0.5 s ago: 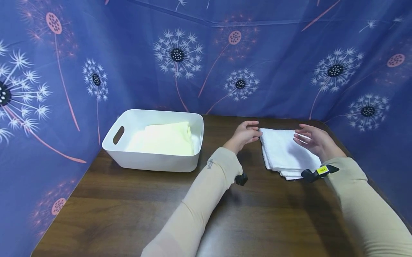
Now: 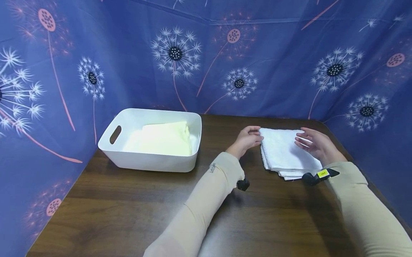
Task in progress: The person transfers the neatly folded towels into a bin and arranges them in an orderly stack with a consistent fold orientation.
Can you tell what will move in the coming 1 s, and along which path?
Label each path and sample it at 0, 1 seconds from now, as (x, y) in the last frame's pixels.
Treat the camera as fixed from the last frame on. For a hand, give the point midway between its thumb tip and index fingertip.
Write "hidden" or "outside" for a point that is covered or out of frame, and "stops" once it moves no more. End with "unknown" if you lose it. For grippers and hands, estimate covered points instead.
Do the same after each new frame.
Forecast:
left hand: (268, 134) (273, 145)
right hand: (305, 132) (316, 139)

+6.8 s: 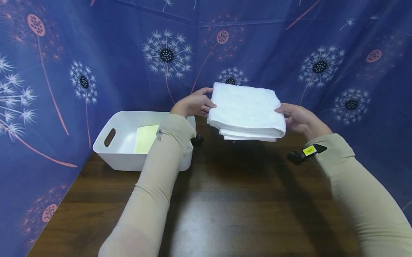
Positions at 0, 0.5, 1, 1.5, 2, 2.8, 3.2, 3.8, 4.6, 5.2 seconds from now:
folded white towel: (246, 111) (233, 110) (220, 109) (206, 108) (191, 108) (168, 113) (158, 117) (151, 122) (152, 127) (154, 131)
left hand: (219, 97) (206, 95) (193, 94) (179, 95) (165, 96) (141, 100) (131, 104) (125, 110) (128, 118) (129, 125)
right hand: (278, 106) (266, 103) (253, 103) (239, 101) (224, 103) (204, 107) (194, 110) (187, 114) (185, 122) (185, 130)

